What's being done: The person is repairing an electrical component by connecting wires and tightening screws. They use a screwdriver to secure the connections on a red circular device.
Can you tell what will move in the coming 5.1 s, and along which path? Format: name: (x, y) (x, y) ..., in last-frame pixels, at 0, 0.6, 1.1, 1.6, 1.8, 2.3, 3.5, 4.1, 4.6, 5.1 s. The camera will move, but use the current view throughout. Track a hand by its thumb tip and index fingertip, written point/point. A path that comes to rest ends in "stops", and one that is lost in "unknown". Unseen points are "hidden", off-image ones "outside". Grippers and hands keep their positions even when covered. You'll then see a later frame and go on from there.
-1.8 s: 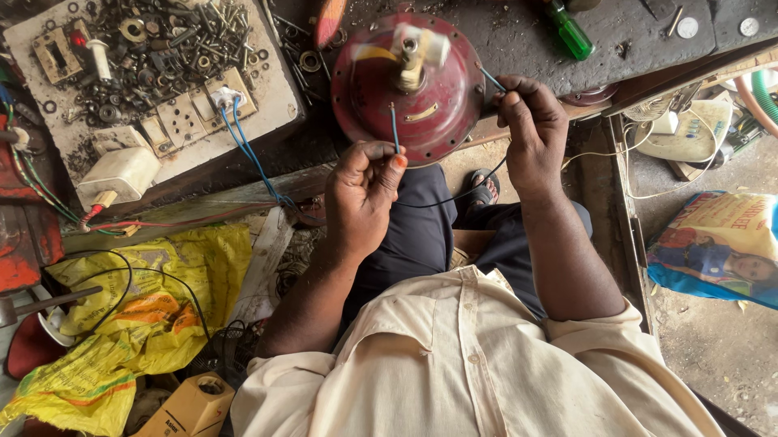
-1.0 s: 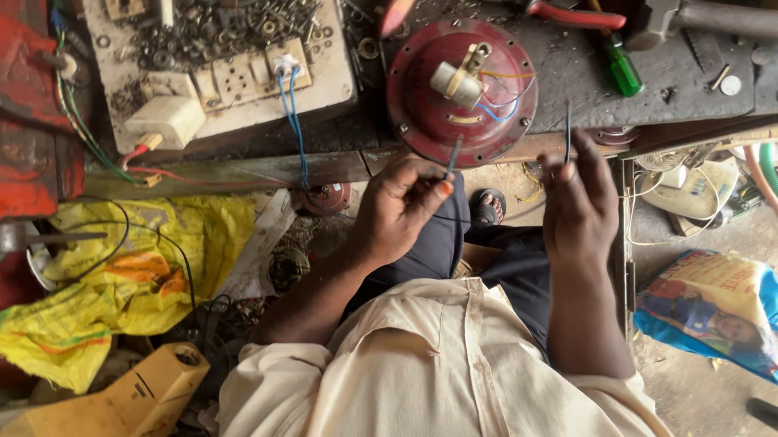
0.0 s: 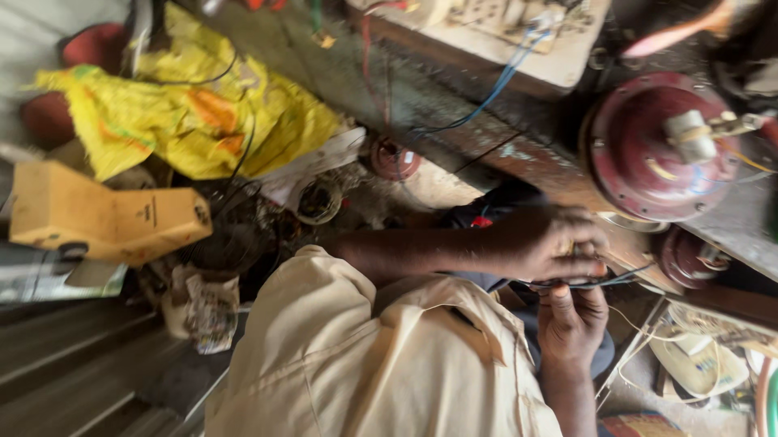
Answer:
pair of blue test wires: (571, 285) (535, 280) (597, 289) (530, 261) (526, 295) (365, 192) (324, 208) (422, 160) stops
red round fan motor with capacitor: (663, 147) (663, 147) (663, 147) (663, 147) (663, 147) (663, 147) (663, 147) (700, 154) (692, 143) (706, 144)
left hand: (594, 275)/(594, 246) (495, 270)/(516, 243) (514, 220)/(516, 210) (430, 200)/(428, 195) (428, 190)/(428, 187) (406, 177)/(420, 180) (183, 62)/(189, 74) (744, 139)/(755, 99) (722, 86)/(731, 70) (701, 151)/(724, 81)
right hand: (561, 290)/(566, 275) (570, 284)/(571, 276) outside unknown

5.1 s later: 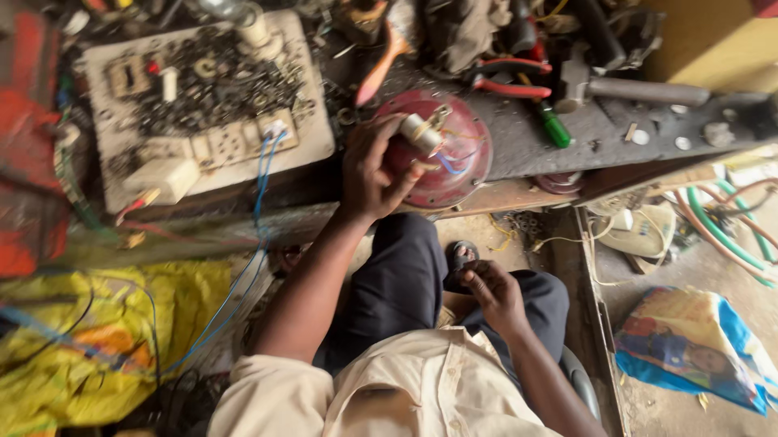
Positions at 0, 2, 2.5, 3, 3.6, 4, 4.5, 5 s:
red round fan motor with capacitor: (434, 149) (435, 129) (435, 129) (435, 129) (435, 129) (435, 129) (435, 129) (454, 149)
short green-handled screwdriver with steel shaft: hidden hidden hidden hidden hidden hidden (572, 133) (528, 99)
grey-beige cloth rag: (466, 27) hidden outside outside hidden hidden hidden hidden
left hand: (423, 167)/(400, 114) (452, 35)/(445, 1) (455, 33)/outside (444, 35)/(439, 0) (453, 34)/(441, 1) (466, 44)/(452, 12) (465, 72)/(453, 43) (489, 184)/(457, 105)

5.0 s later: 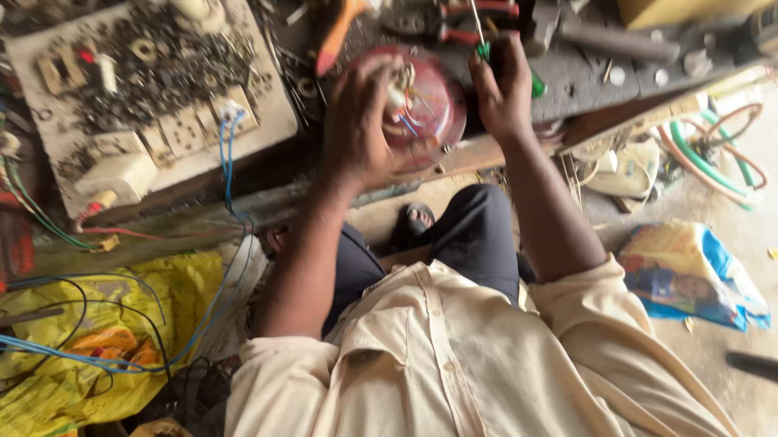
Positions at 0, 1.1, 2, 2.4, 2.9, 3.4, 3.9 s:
red round fan motor with capacitor: (401, 109) (405, 102) (404, 109) (395, 101) (386, 103) (405, 98) (409, 95)
short green-handled screwdriver with steel shaft: (483, 46) (467, 46) (466, 43) (470, 41) (479, 44) stops
left hand: (443, 144)/(397, 59) (391, 118)/(378, 39) (410, 148)/(359, 64) (405, 146)/(359, 64) (404, 150)/(355, 70) (399, 128)/(388, 87) (417, 115)/(413, 94)
right hand: (479, 61)/(485, 48) (463, 56)/(473, 47) (464, 51)/(469, 38) (463, 49)/(473, 47) (472, 56)/(479, 48) (480, 55)/(489, 44) (482, 57)/(489, 26)

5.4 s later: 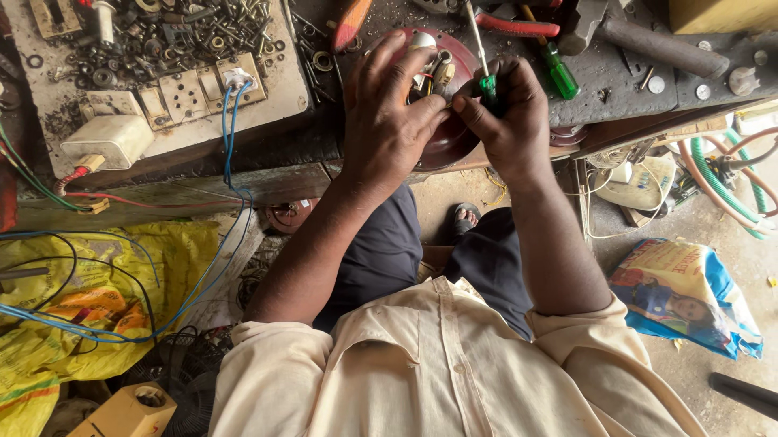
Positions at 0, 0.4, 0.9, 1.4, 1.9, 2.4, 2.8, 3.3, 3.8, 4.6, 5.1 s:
red round fan motor with capacitor: (416, 97) (419, 97) (422, 97) (423, 95) (421, 92) (421, 94) (424, 94) (430, 97) (427, 91) (414, 81) (414, 82)
short green-handled screwdriver with steel shaft: (486, 80) (487, 83) (490, 78) (511, 79) (506, 80) (506, 82) (497, 106) (488, 134) (514, 113) hidden hidden
left hand: (449, 112)/(437, 104) (449, 117)/(441, 98) (446, 104)/(438, 98) (440, 92)/(431, 83) (441, 87)/(432, 88) (444, 88)/(435, 92) (430, 83)/(423, 85) (429, 84)/(415, 89) (429, 83)/(419, 86) (431, 82)/(422, 78) (430, 80)/(425, 73)
right hand: (457, 100)/(483, 82) (461, 97)/(483, 81) (467, 91)/(488, 72) (483, 87)/(500, 72) (481, 90)/(496, 75) (480, 93)/(496, 77) (493, 120)/(513, 87) (485, 139)/(499, 135) (514, 116)/(522, 113) outside outside

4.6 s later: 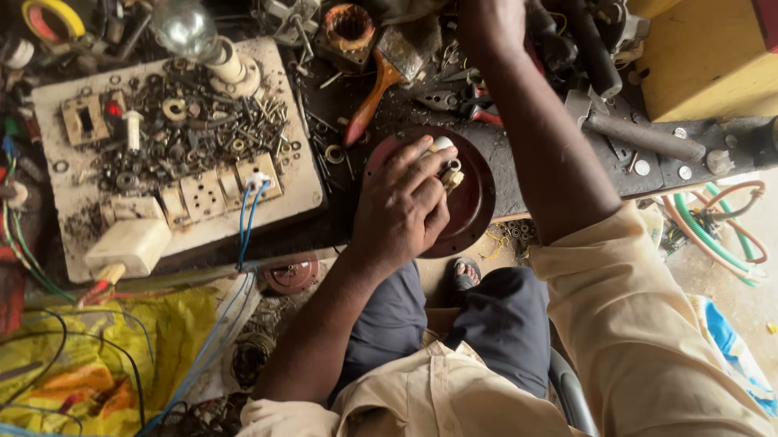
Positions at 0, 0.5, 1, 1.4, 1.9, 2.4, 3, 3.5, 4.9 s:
red round fan motor with capacitor: (429, 191) (430, 193) (430, 190) (431, 194) (432, 195) (432, 195) (436, 195) (446, 197) (450, 194)
short green-handled screwdriver with steel shaft: hidden hidden hidden hidden hidden hidden (532, 215) (525, 250) (506, 228)
right hand: (473, 18)/(464, 6) (490, 49)/(478, 21) (474, 10)/outside (482, 35)/(480, 26) (497, 40)/(491, 9) (500, 49)/(495, 47) (530, 222)/(538, 202) (524, 257)/(541, 250) (504, 235)/(514, 225)

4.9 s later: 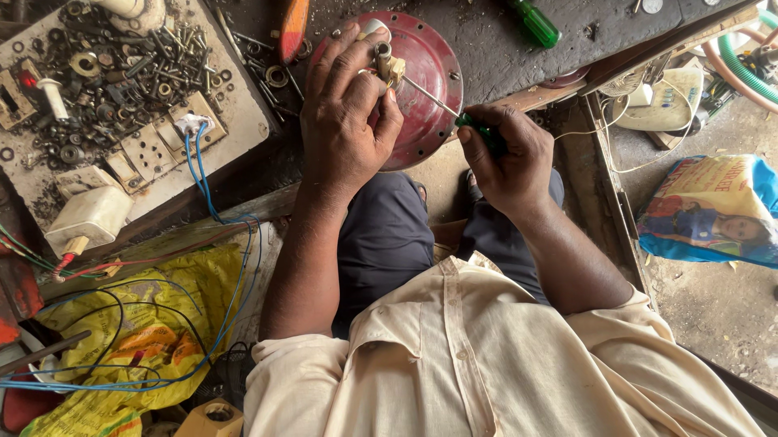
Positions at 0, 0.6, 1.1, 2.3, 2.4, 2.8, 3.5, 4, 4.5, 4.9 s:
red round fan motor with capacitor: (387, 91) (381, 92) (377, 93) (372, 96) stops
right hand: (461, 128)/(470, 114) (459, 127)/(470, 113) (468, 117)/(479, 103) (470, 111)/(490, 85) (469, 112)/(489, 85) (460, 120)/(488, 88) (459, 119)/(491, 83) (466, 121)/(494, 92) (464, 124)/(490, 100) (463, 112)/(470, 97)

